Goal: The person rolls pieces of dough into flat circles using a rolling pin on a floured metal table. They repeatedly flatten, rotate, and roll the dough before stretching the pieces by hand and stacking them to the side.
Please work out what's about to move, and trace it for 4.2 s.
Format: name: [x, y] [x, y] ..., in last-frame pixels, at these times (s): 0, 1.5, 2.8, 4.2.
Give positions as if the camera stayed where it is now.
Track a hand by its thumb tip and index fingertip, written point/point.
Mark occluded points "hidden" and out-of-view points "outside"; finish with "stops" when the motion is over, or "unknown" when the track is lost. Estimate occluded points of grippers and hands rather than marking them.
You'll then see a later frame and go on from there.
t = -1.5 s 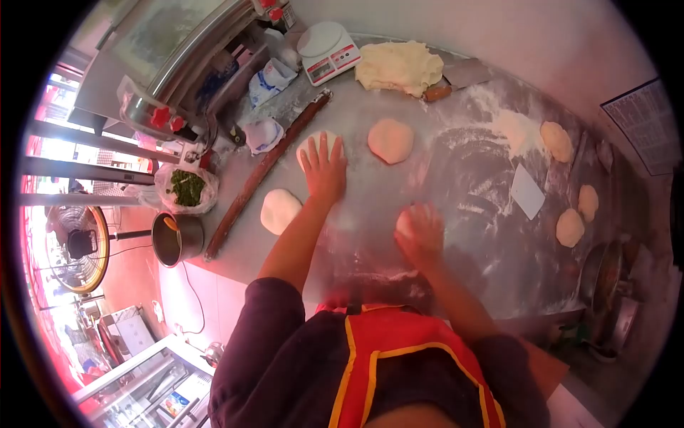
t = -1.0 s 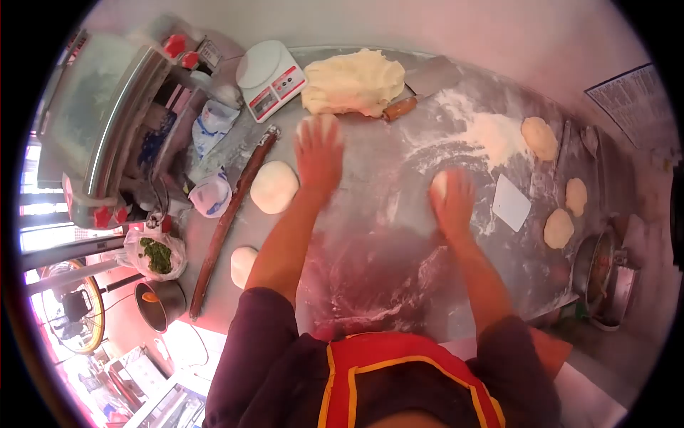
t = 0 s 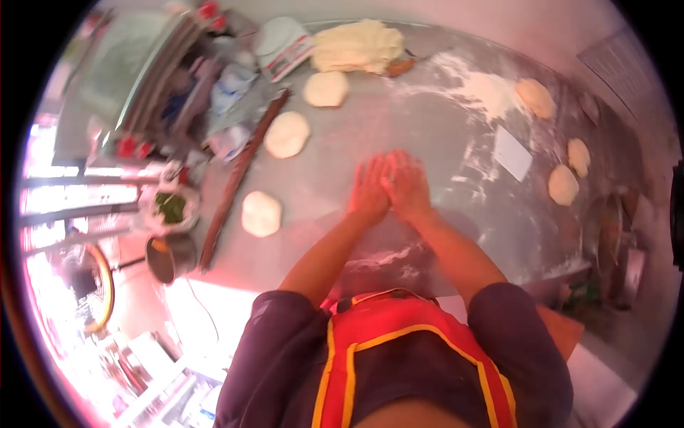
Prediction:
long wooden rolling pin: [236, 177] [328, 197] [325, 219] [393, 235]
round piece of dough: [389, 180] [404, 202] [401, 213] [405, 226]
left hand: [389, 190]/[386, 161] [309, 264]/[302, 259] [290, 276]/[280, 274] [336, 253]/[320, 233]
right hand: [384, 182]/[388, 156] [492, 98]/[498, 92] [393, 225]/[399, 197] [459, 241]/[471, 221]

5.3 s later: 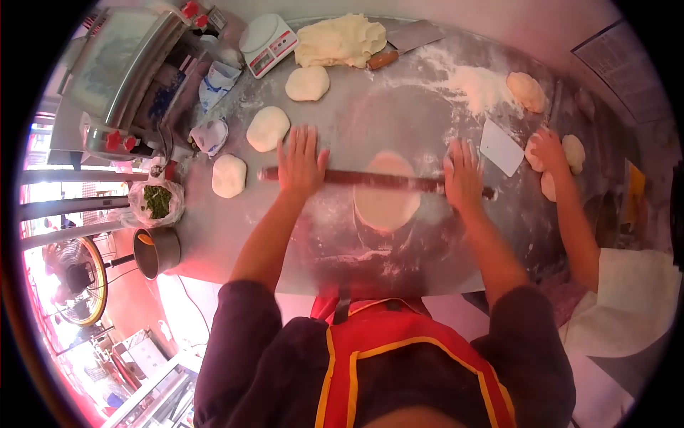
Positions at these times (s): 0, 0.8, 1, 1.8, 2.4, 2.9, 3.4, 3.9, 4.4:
long wooden rolling pin: [378, 181] [364, 257] [362, 241] [374, 210] [367, 178] [358, 243] [355, 237] [354, 156] [354, 217]
round piece of dough: [387, 193] [350, 214] [376, 203] [376, 203] [376, 203] [379, 197] [392, 196] stops
left hand: [324, 160]/[310, 135] [317, 275]/[316, 266] [314, 259]/[312, 247] [327, 209]/[305, 182] [323, 153]/[304, 129] [317, 261]/[316, 251] [311, 259]/[306, 242] [316, 116]/[298, 94] [311, 196]/[297, 175]
right hand: [445, 163]/[456, 142] [332, 207]/[333, 198] [408, 212]/[415, 208] [426, 200]/[437, 173] [424, 156]/[434, 131] [352, 179]/[354, 173] [417, 208]/[422, 201] [421, 115]/[429, 94] [433, 189]/[441, 167]

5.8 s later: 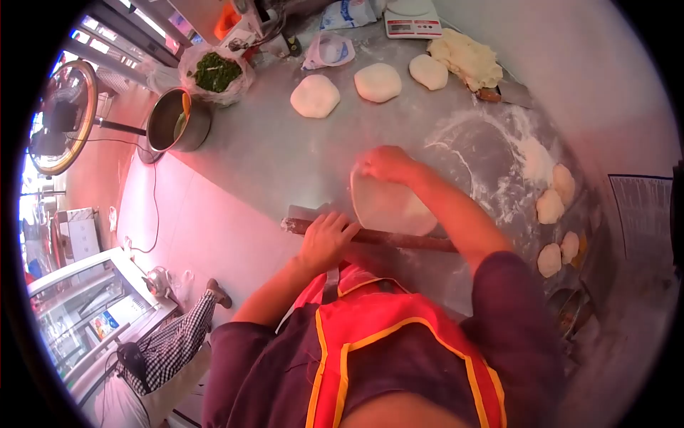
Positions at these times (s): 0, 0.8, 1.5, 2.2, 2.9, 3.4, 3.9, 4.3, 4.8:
long wooden rolling pin: [387, 239] [425, 153] [402, 233] [398, 235] [367, 214] [380, 217] [413, 248] [424, 227] [438, 217]
round piece of dough: [391, 203] [420, 189] stops
left hand: [348, 236]/[356, 224] [417, 101]/[416, 71] [356, 224]/[349, 191] [333, 231]/[342, 213] [294, 256]/[285, 250] [305, 264]/[295, 261] [336, 280]/[329, 275] [420, 215]/[427, 186] [444, 202]/[456, 175]
right hand: [368, 167]/[367, 159] [488, 156]/[502, 145] [451, 258]/[467, 242] [449, 254]/[458, 234] [407, 182]/[413, 157] [420, 198]/[425, 171] [443, 244]/[450, 224] [439, 298]/[449, 286] [435, 303]/[448, 288]

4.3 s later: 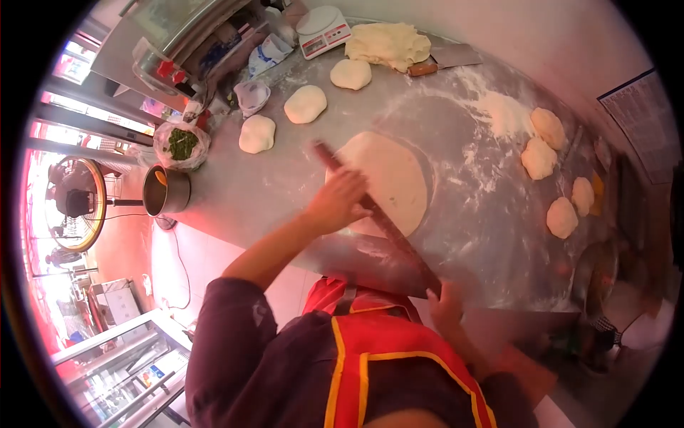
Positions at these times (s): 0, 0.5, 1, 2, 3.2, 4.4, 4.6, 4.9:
long wooden rolling pin: [385, 224] [398, 209] [348, 225] [393, 220] [466, 175] [473, 186] [481, 198] [481, 211]
round piece of dough: [377, 185] [377, 185] [377, 185] [377, 185] [379, 185] [250, 190] stops
round piece of dough: [256, 134] [256, 134] [256, 134] [256, 134] hidden [316, 135] [420, 162] [439, 169]
left hand: [368, 213]/[365, 183] [399, 192]/[402, 161] [334, 213]/[334, 183] [411, 190]/[420, 167] [354, 201]/[356, 204] [314, 133]/[305, 125] [421, 154]/[413, 137] [453, 180]/[459, 158]
right hand: [428, 294]/[437, 279] [428, 300]/[438, 281] [387, 304]/[394, 283] [415, 306]/[427, 289] [415, 185]/[421, 187] [464, 238]/[480, 229] [477, 240]/[490, 232] [481, 244]/[489, 237]

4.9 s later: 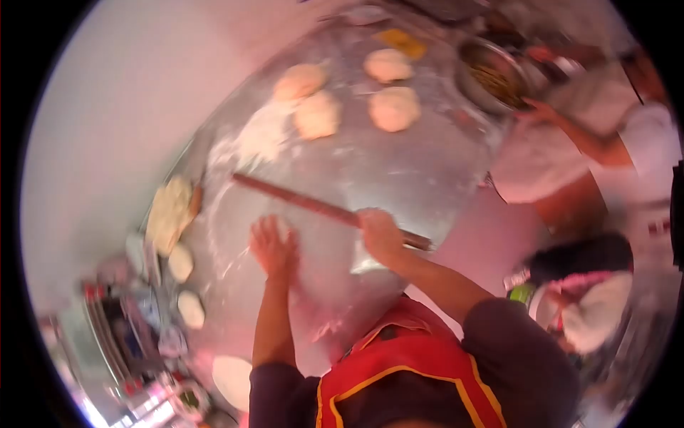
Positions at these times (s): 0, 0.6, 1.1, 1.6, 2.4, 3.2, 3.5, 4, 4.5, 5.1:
long wooden rolling pin: [335, 212] [336, 213] [331, 212] [313, 290] [307, 290] [313, 303] [291, 252] [308, 286] [315, 314] [284, 238]
round piece of dough: [276, 241] [308, 265] [301, 271] [301, 280] [301, 280] [301, 280] [301, 280] [301, 280] [292, 295] [290, 264]
left hand: [290, 231]/[272, 217] [319, 263]/[303, 241] [316, 264]/[295, 247] [265, 317]/[246, 308] [269, 325]/[260, 315] [285, 330]/[263, 320] [235, 254]/[214, 241] [270, 323]/[260, 312] [284, 348]/[278, 342] [224, 233]/[201, 221]
right hand: [364, 229]/[362, 218] [366, 233]/[364, 214] [361, 232]/[360, 220] [355, 269]/[348, 247] [329, 263]/[321, 243] [360, 271]/[353, 253] [314, 199]/[310, 175] [323, 265]/[315, 242] [285, 281]/[290, 272] [303, 182]/[297, 159]

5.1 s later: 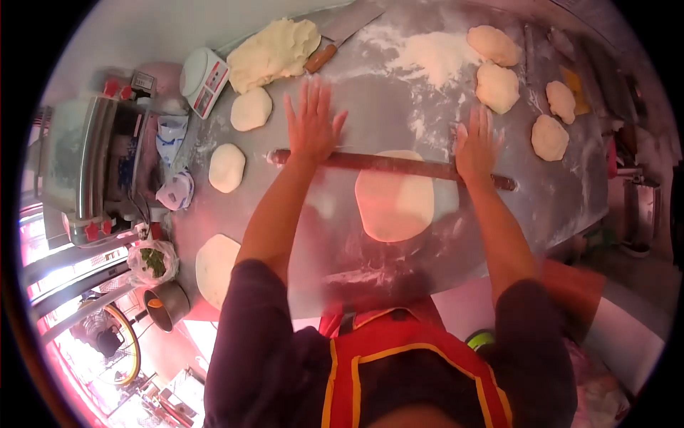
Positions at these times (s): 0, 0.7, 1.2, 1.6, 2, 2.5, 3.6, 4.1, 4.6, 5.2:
long wooden rolling pin: [395, 165] [389, 260] [388, 278] [382, 278] [387, 250] [392, 169] [377, 284] [373, 283] [380, 209] [384, 220]
round piece of dough: [394, 197] [390, 216] [432, 142] [367, 220] [390, 233] [390, 233] [377, 229] [333, 180] [378, 200] [378, 200]
left hand: [342, 114]/[326, 83] [327, 281]/[323, 273] [328, 301]/[324, 294] [328, 301]/[325, 291] [333, 257]/[325, 235] [334, 128]/[312, 100] [329, 302]/[330, 289] [327, 300]/[326, 291] [328, 203]/[310, 175] [313, 232]/[305, 211]
right hand: [459, 132]/[473, 111] [396, 190]/[401, 173] [412, 156]/[414, 145] [377, 183]/[385, 168] [452, 251]/[463, 232] [452, 129]/[464, 106] [378, 195]/[376, 180] [366, 167]/[368, 159] [445, 200]/[456, 176] [440, 240]/[451, 214]

